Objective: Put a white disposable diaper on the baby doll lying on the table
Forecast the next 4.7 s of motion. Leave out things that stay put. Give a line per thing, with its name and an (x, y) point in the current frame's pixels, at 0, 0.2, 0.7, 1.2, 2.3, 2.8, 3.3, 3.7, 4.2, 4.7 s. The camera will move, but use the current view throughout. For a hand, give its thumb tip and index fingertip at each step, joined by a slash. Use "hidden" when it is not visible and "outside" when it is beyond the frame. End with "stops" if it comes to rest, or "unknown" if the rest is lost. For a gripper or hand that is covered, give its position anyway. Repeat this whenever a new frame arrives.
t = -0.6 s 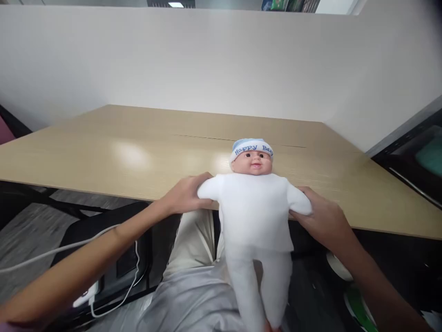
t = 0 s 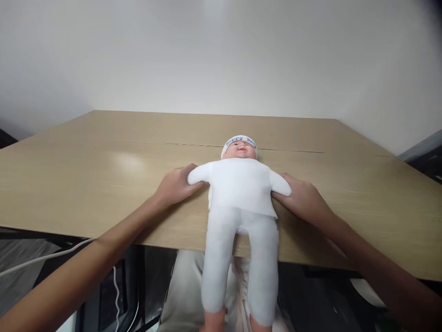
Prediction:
baby doll in white outfit: (242, 205) (237, 176) (231, 161) (231, 155) stops
white disposable diaper: (240, 290) (240, 290) hidden hidden (253, 291) (253, 301) (248, 290) (241, 283) (238, 277) (233, 275)
left hand: (205, 183)/(199, 178) (206, 162)/(201, 158) (204, 152)/(199, 144) (199, 151)/(196, 141) outside outside/(259, 310) outside/(237, 290) (243, 329)/(237, 287) (191, 275)/(190, 274) (215, 208)/(258, 210)
right hand: (272, 189)/(275, 188) (259, 165)/(260, 162) (258, 156)/(257, 150) (257, 153)/(257, 147) unknown

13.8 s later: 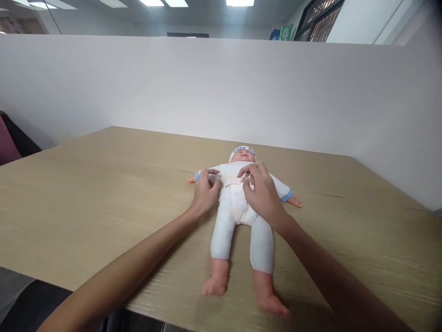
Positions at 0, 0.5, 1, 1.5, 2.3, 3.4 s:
left hand: (223, 179)/(221, 176) (240, 226)/(230, 223) (240, 217)/(235, 219) (239, 215)/(228, 210) (238, 206)/(234, 211) (218, 179)/(210, 169)
right hand: (248, 182)/(241, 179) (258, 231)/(257, 230) (253, 229)/(251, 224) (253, 224)/(262, 216) (255, 218)/(257, 222) (270, 187)/(275, 175)

